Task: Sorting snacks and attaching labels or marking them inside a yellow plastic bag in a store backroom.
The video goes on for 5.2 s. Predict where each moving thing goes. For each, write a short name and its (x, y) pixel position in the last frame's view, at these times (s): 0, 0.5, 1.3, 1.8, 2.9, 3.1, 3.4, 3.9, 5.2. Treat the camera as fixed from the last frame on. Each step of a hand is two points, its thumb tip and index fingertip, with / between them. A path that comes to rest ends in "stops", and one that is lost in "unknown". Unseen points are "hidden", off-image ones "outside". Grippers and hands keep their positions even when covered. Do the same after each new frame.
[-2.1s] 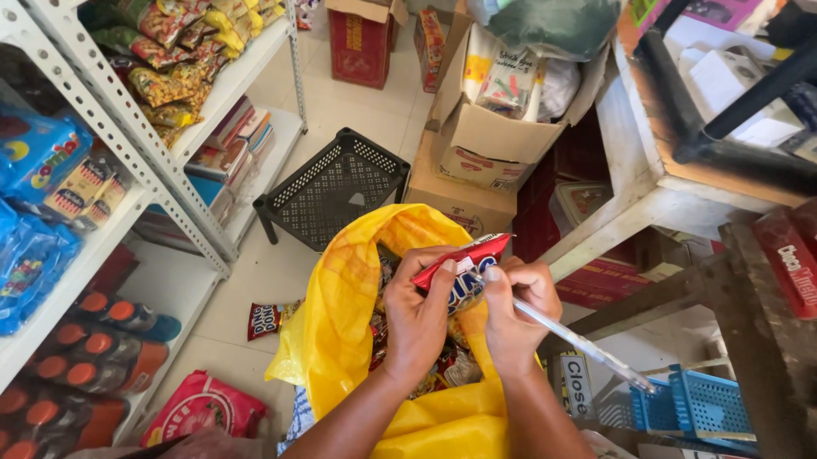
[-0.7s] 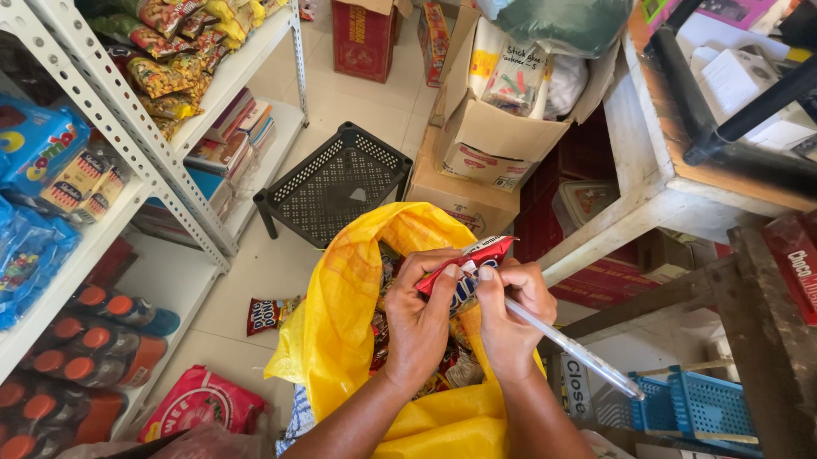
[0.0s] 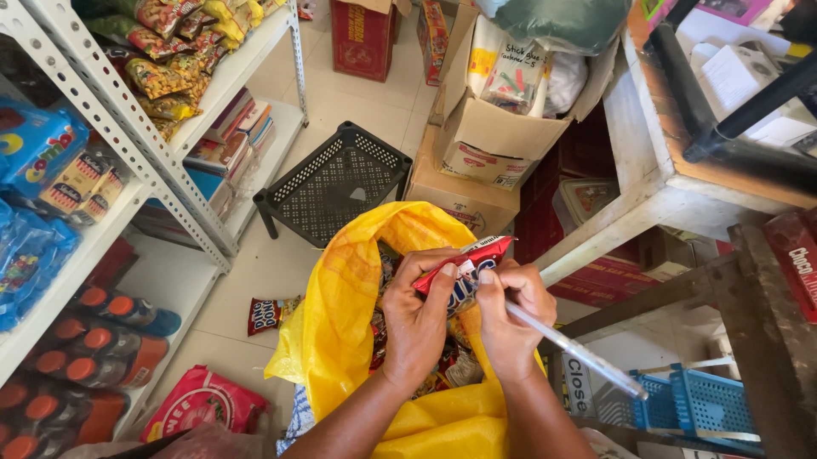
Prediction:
clear ballpoint pen: (569, 346) (570, 347) (579, 322) (570, 295) (525, 310) (544, 307) (481, 267) (487, 283) (492, 289)
red Ding Dong snack packet: (465, 274) (467, 275) (453, 277) (179, 260) (270, 329) (270, 329) hidden hidden hidden
coiled strip of white price labels: hidden hidden hidden (401, 310) (401, 310) (401, 310) (401, 310) (411, 318) (444, 293)
left hand: (451, 268)/(456, 262) (452, 269)/(457, 265) (435, 258)/(442, 257) (149, 258)/(151, 259) (205, 332)/(204, 328) (155, 318)/(152, 310) (337, 327)/(345, 300) (406, 338)/(408, 329) (428, 330)/(440, 330)
right hand: (484, 272)/(497, 289) (488, 270)/(499, 286) (514, 270)/(521, 279) (536, 252)/(534, 261) (508, 267)/(494, 276) (500, 262)/(485, 261) (467, 266)/(460, 251) (478, 283)/(477, 264) (452, 295)/(447, 293)

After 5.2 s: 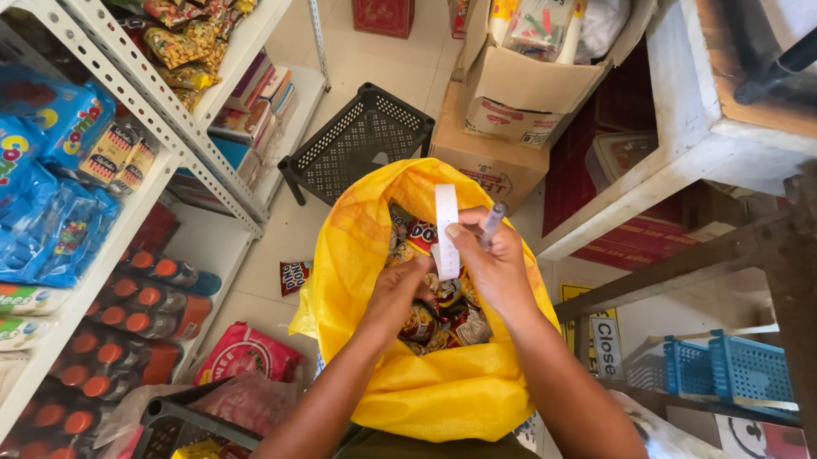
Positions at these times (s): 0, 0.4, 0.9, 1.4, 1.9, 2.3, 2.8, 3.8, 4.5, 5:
clear ballpoint pen: (492, 224) (518, 242) (493, 173) (514, 244) (493, 298) (494, 313) (493, 319) (441, 347) stops
coiled strip of white price labels: (447, 231) (447, 230) (445, 219) (450, 259) (434, 261) (434, 244) (438, 255) (426, 256) (430, 255) (440, 250)
left hand: (433, 267)/(445, 269) (417, 258)/(436, 265) (449, 293)/(452, 287) (441, 286)/(445, 271) (426, 277)/(440, 270) (432, 277)/(438, 268) (439, 287)/(444, 276) (428, 266)/(431, 279) (435, 263)/(433, 279) (440, 252)/(440, 265)
right hand: (453, 231)/(448, 229) (461, 237)/(456, 232) (451, 192)/(449, 193) (471, 263)/(465, 258) (444, 292)/(444, 280) (445, 282)/(459, 261) (449, 276)/(456, 258) (440, 281)/(442, 270) (443, 281)/(447, 274) (447, 274)/(449, 264)

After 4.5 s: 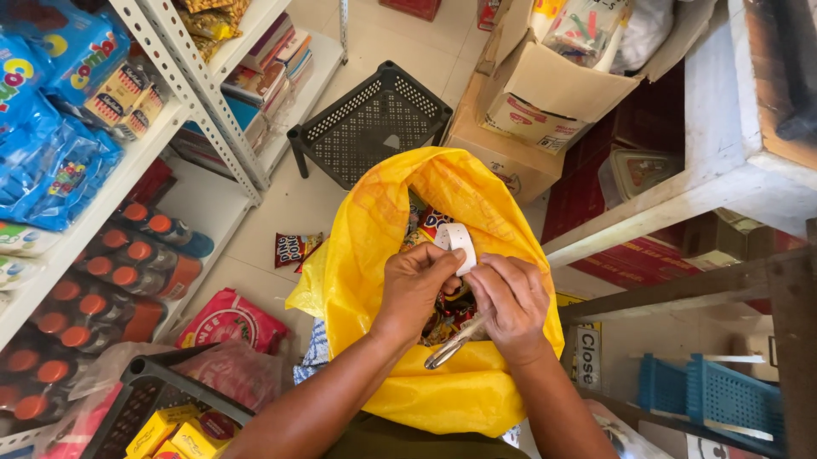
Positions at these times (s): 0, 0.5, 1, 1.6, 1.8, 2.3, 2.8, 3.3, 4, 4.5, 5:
clear ballpoint pen: (457, 342) (462, 340) (475, 331) (495, 328) (522, 316) (544, 315) (502, 333) (488, 337) (490, 320) (565, 296) (466, 230)
coiled strip of white price labels: (457, 246) (468, 243) (472, 243) (481, 235) (487, 241) (484, 233) (483, 228) (478, 229) (465, 230) (463, 296) (467, 301)
left hand: (459, 254)/(455, 270) (465, 244)/(463, 257) (469, 243)/(466, 257) (478, 240)/(473, 249) (482, 261)/(476, 231) (482, 276)/(492, 251) (473, 248)/(481, 250) (472, 246)/(479, 253) (462, 242)/(465, 252) (445, 331)/(439, 325) (448, 321)/(453, 309)
right hand: (467, 274)/(475, 268) (473, 268)/(479, 258) (474, 268)/(494, 255) (481, 259)/(495, 253) (488, 260)/(506, 248) (491, 267)/(509, 251) (484, 261)/(494, 251) (482, 260)/(493, 250) (476, 266)/(482, 261) (521, 253)/(525, 249) (469, 255)/(471, 257)

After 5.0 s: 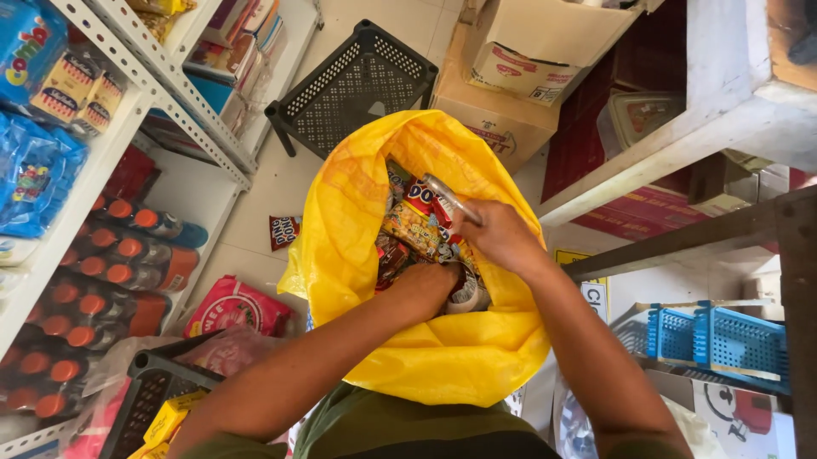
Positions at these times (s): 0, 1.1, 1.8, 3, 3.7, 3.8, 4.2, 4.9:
clear ballpoint pen: (453, 200) (525, 175) (539, 173) (462, 105) (548, 58) (545, 69) (502, 160) (503, 173)
red Ding Dong snack packet: (421, 218) (438, 221) (435, 216) (457, 203) (461, 171) (453, 170) (435, 200) (435, 208)
coiled strip of white price labels: (456, 274) (432, 308) stops
small white price sticker: hidden (483, 206) (488, 202) hidden hidden hidden hidden (461, 183)
left hand: (442, 295)/(447, 282) (407, 188)/(402, 185) (447, 242)/(465, 206) (464, 193)/(458, 165) (415, 176)/(419, 173) (401, 162)/(412, 167) (454, 152)/(447, 148) (420, 196)/(418, 173)
right hand: (458, 226)/(460, 228) (491, 207)/(490, 205) (499, 201)/(498, 203) (492, 101)/(493, 88) (538, 93)/(546, 82) (539, 97)/(547, 88) (500, 158)/(499, 155) (466, 182)/(467, 185)

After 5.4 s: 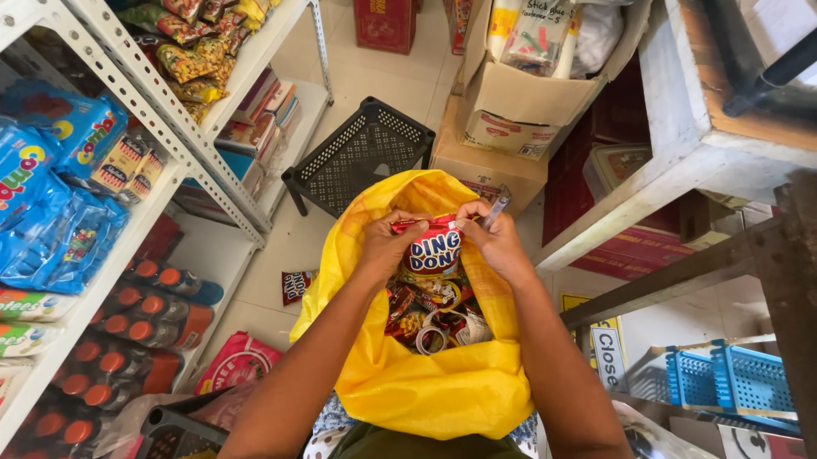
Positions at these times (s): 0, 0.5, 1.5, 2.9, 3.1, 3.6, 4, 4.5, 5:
clear ballpoint pen: (493, 213) (453, 199) (457, 198) (436, 231) (434, 228) (455, 210) (473, 185) (475, 197) (482, 198)
red Ding Dong snack packet: (431, 249) (427, 253) (430, 251) (436, 254) (436, 254) (443, 254) (448, 247) (454, 253) (457, 258)
left hand: (425, 225)/(426, 220) (422, 220)/(423, 218) (433, 231)/(432, 223) (434, 237)/(433, 225) (434, 233)/(432, 220) (447, 236)/(443, 224) (444, 221)/(443, 217) (449, 224)/(452, 217) (456, 233)/(455, 229)
right hand: (460, 222)/(459, 222) (437, 230)/(434, 228) (442, 226)/(441, 228) (454, 233)/(446, 222) (452, 231)/(445, 217) (459, 226)/(451, 214) (459, 221)/(457, 202) (466, 225)/(462, 211) (467, 227)/(466, 218)

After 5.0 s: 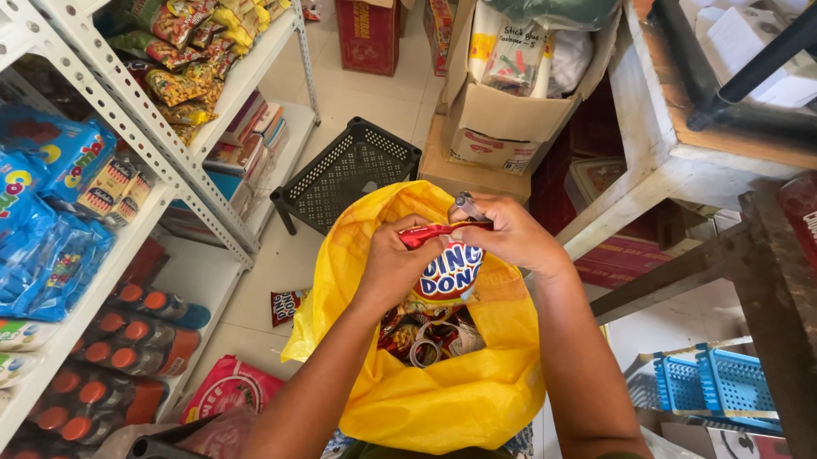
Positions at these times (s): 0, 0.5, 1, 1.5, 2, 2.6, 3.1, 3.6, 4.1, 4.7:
clear ballpoint pen: (468, 208) (490, 176) (515, 239) (536, 271) (530, 268) (533, 275) stops
red Ding Dong snack packet: (447, 266) (433, 257) (435, 258) stops
small white price sticker: (448, 240) (429, 225) (432, 228) (435, 232) stops
left hand: (445, 242)/(444, 239) (426, 229)/(426, 227) (425, 230)/(425, 228) (422, 228)/(429, 236) (423, 228)/(429, 231) (423, 233)/(427, 236) stops
right hand: (456, 236)/(454, 228) (464, 204)/(461, 204) (499, 210)/(460, 218) (458, 231)/(470, 239) (454, 227)/(463, 240) (457, 231)/(468, 241) stops

